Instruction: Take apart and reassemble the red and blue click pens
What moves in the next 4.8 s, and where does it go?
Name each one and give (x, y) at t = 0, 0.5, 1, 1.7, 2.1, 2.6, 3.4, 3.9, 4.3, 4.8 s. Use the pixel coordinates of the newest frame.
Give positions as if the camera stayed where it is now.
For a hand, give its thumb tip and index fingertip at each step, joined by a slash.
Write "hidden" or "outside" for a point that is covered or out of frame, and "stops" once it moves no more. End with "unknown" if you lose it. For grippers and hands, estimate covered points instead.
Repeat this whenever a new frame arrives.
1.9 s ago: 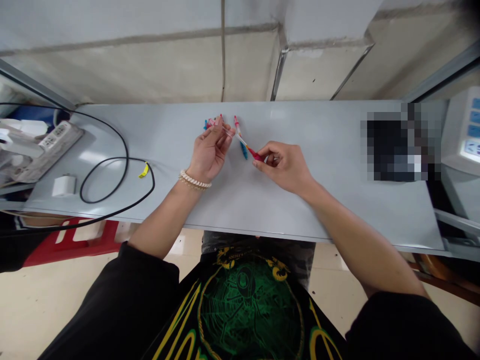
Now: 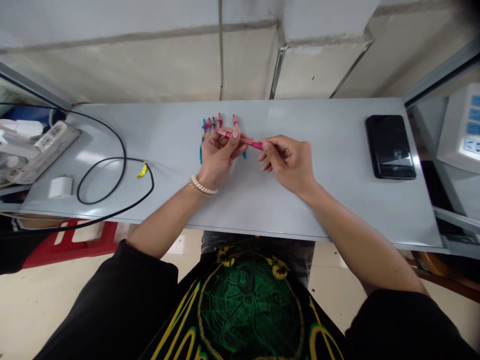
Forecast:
red click pen: (241, 139) (239, 137) (240, 137) (235, 138) (229, 137) (191, 141) (198, 141) stops
click pen with blue grip and red top: (239, 134) (239, 134) (239, 134) (239, 134) (239, 134) (239, 134) (237, 137) (251, 140) (246, 135) (242, 137)
left hand: (243, 126)/(235, 134) (237, 121)/(232, 130) (236, 120)/(232, 130) (231, 124)/(231, 133) (221, 113)/(221, 120) (191, 129)/(189, 129) (196, 124)/(192, 131) (193, 125)/(182, 112) (230, 127)/(216, 121) (239, 128)/(233, 128)
right hand: (260, 141)/(256, 150) (257, 146)/(259, 150) (254, 149)/(254, 148) (253, 142)/(255, 167) (252, 140)/(247, 162) (247, 163)/(242, 156) (249, 157)/(240, 149) (254, 155)/(249, 156) (259, 148)/(253, 145) (254, 142)/(253, 163)

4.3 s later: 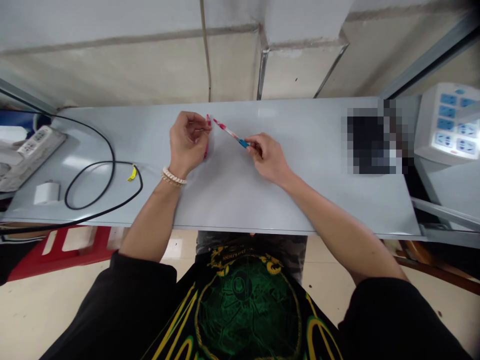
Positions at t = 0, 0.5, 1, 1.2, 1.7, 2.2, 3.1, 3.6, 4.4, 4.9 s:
click pen with blue grip and red top: (233, 135) (226, 137) (223, 138) (223, 136) (225, 136) (226, 140) (227, 148) (238, 149) (227, 142) (232, 144)
left hand: (217, 127)/(204, 122) (224, 128)/(220, 129) (223, 129)/(220, 132) (222, 127)/(218, 131) (222, 124)/(219, 130) (228, 127)/(223, 134) (207, 115)/(211, 127) (209, 115)/(214, 126) (220, 123)/(216, 127) (226, 127)/(227, 133)
right hand: (248, 147)/(242, 145) (239, 141)/(241, 162) (240, 142)/(237, 146) (238, 144)/(239, 140) (237, 147)/(240, 139) (236, 146)/(234, 145) (227, 171)/(234, 164) (236, 164)/(237, 161) (238, 159)/(239, 152) (243, 151)/(241, 155)

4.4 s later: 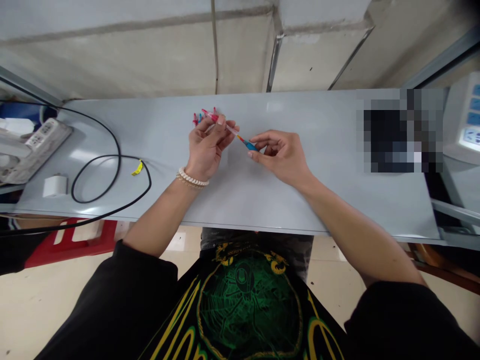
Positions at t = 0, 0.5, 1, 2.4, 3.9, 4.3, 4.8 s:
click pen with blue grip and red top: (237, 136) (242, 138) (242, 136) (240, 131) (170, 113) (189, 137) hidden
left hand: (228, 116)/(225, 121) (235, 121)/(236, 127) (234, 122)/(237, 124) (228, 114)/(229, 121) (187, 95)/(187, 96) (191, 118)/(184, 117) (216, 135)/(200, 119)
right hand: (247, 154)/(248, 147) (252, 146)/(251, 151) (249, 130)/(252, 144) (250, 144)/(251, 145) (245, 161)/(243, 157) (245, 165)/(243, 167) (244, 165)/(243, 167)

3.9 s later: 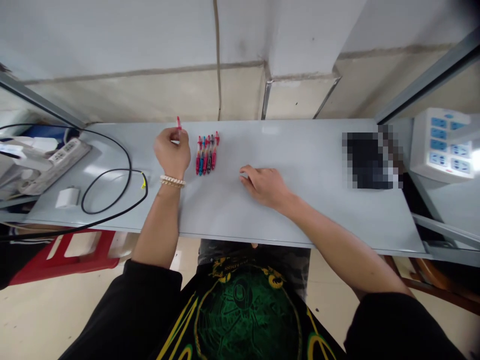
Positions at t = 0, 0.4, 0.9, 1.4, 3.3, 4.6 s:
click pen with blue grip and red top: (180, 136) (194, 155) hidden hidden hidden hidden
blue click pen: (203, 156) (203, 156) hidden hidden hidden (239, 165)
black click pen: (210, 154) (210, 154) hidden hidden hidden (228, 171)
left hand: (195, 122)/(195, 123) (197, 139)/(191, 138) (218, 154)/(204, 140) (242, 150)/(237, 142) (262, 167)/(261, 163) (256, 170)/(260, 161)
right hand: (243, 177)/(241, 173) (242, 180)/(241, 182) (242, 181)/(241, 183) (243, 178)/(241, 170) (239, 176)/(229, 167) (236, 184)/(229, 177)

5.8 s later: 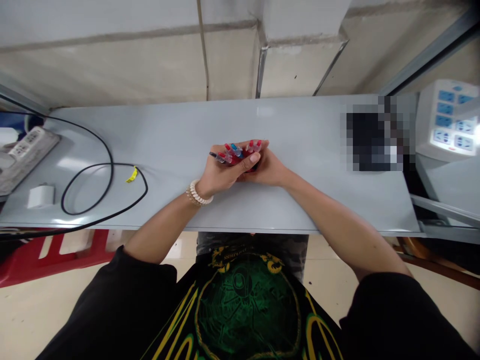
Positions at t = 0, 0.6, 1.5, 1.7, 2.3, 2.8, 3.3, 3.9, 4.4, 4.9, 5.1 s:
blue click pen: (239, 153) (234, 152) (252, 135) (252, 141) (251, 143) (251, 142) (250, 141) stops
red click pen: hidden hidden hidden hidden (259, 142) (256, 143) (255, 142) (255, 138) (258, 137) (264, 136) (266, 135)
black click pen: (221, 159) (225, 159) (241, 138) (239, 140) (234, 145) (230, 140) (232, 140) (230, 137) (230, 137) (230, 142) (228, 141)
left hand: (262, 157)/(266, 146) (261, 169)/(254, 137) (245, 132)/(241, 126) (242, 137)/(236, 126) (248, 175)/(247, 146) (247, 174)/(252, 148) (248, 170)/(252, 138) (250, 167)/(250, 143) (250, 167)/(247, 136) (238, 142)/(235, 126) (232, 135)/(227, 127)
right hand: (231, 182)/(232, 163) (235, 170)/(225, 154) (233, 148)/(244, 138) (237, 145)/(248, 131) (254, 159)/(250, 152) (248, 171)/(248, 149) (248, 169)/(247, 146) (249, 165)/(247, 145) (254, 161)/(254, 150) (264, 155)/(261, 157) (266, 154)/(263, 155)

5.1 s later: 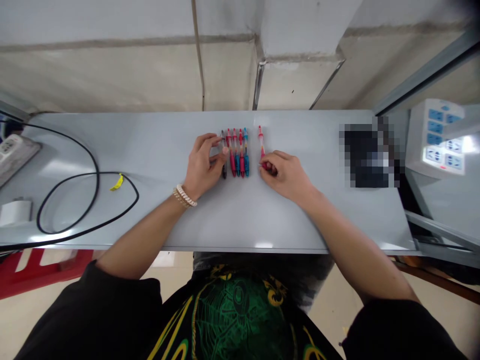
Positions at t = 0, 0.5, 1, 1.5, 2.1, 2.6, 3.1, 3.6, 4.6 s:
red click pen: (263, 149) (261, 150) (261, 150) (261, 149) (260, 149) (237, 148) (226, 154) stops
left hand: (228, 150)/(223, 139) (228, 149)/(222, 144) (226, 147)/(218, 144) (222, 148)/(214, 143) (218, 154)/(219, 137) (234, 152)/(232, 144) (235, 152)/(233, 152) (232, 153)/(231, 153) (234, 153)/(231, 158)
right hand: (263, 168)/(260, 169) (261, 170)/(258, 172) (261, 170)/(258, 172) (261, 170)/(258, 172) (262, 170)/(258, 172) (254, 169)/(253, 161) (250, 170)/(241, 168) (252, 172)/(236, 163) (241, 174)/(239, 175)

